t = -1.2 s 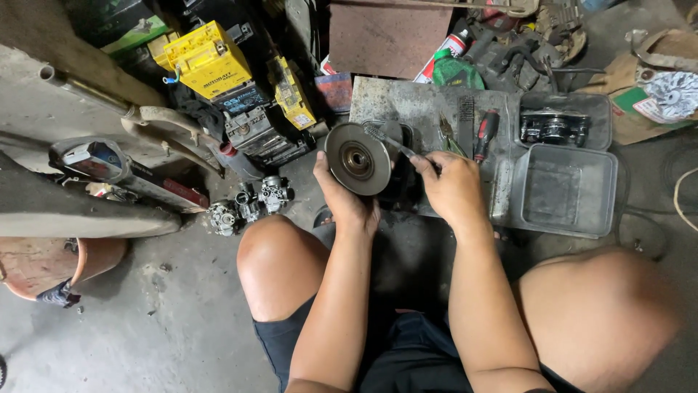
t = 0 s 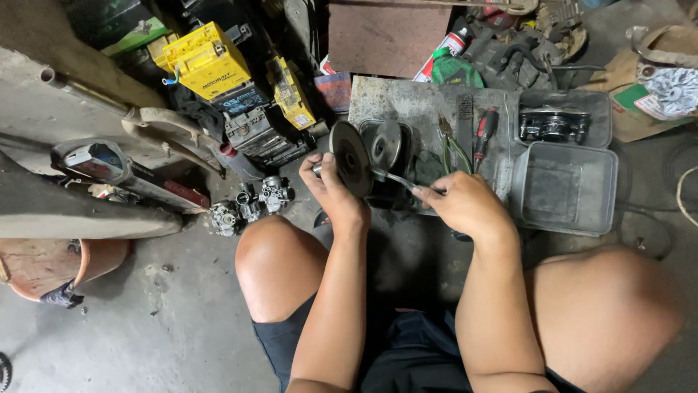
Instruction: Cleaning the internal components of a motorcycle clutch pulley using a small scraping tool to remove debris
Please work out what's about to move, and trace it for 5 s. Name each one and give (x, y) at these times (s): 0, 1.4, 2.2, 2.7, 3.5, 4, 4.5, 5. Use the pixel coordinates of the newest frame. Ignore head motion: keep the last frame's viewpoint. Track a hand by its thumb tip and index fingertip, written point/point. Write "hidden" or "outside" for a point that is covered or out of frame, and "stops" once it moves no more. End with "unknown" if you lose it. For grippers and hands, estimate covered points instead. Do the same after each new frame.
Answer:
round metal clutch pulley with shaft: (348, 159) (342, 158) (352, 159) (373, 165) (384, 169) (383, 176) (377, 160) (347, 168)
small toothbrush-style cleaning brush: (401, 181) (397, 175) (381, 197) (398, 154) (396, 138) (402, 117) (403, 121) (404, 125)
left hand: (327, 152)/(319, 156) (304, 164)/(313, 154) (312, 161)/(324, 147) (332, 165)/(344, 152) (388, 177)/(346, 162) (349, 201)/(325, 134) (356, 176)/(362, 145) (311, 181)/(343, 152)
right hand: (426, 192)/(426, 210) (420, 188)/(419, 201) (401, 200)/(407, 213) (412, 161)/(415, 177) (390, 163)/(381, 150) (399, 180)/(391, 136) (398, 181)/(384, 123) (411, 145)/(414, 137)

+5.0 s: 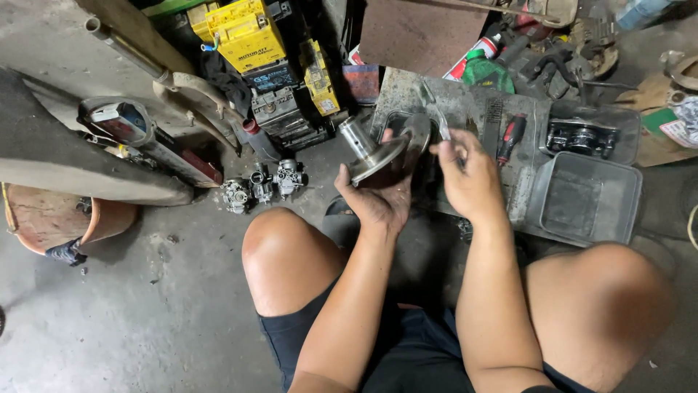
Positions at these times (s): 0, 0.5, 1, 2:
round metal clutch pulley with shaft: (376, 157) (357, 154) (351, 160) (366, 164)
small toothbrush-style cleaning brush: (440, 121) (425, 186) (439, 170) (434, 169)
left hand: (340, 165)/(374, 140) (316, 154)/(347, 133) (306, 159)/(329, 134) (318, 158)/(344, 128)
right hand: (444, 142)/(446, 134) (437, 188)/(437, 185) (466, 181)/(462, 178) (464, 181)/(457, 177)

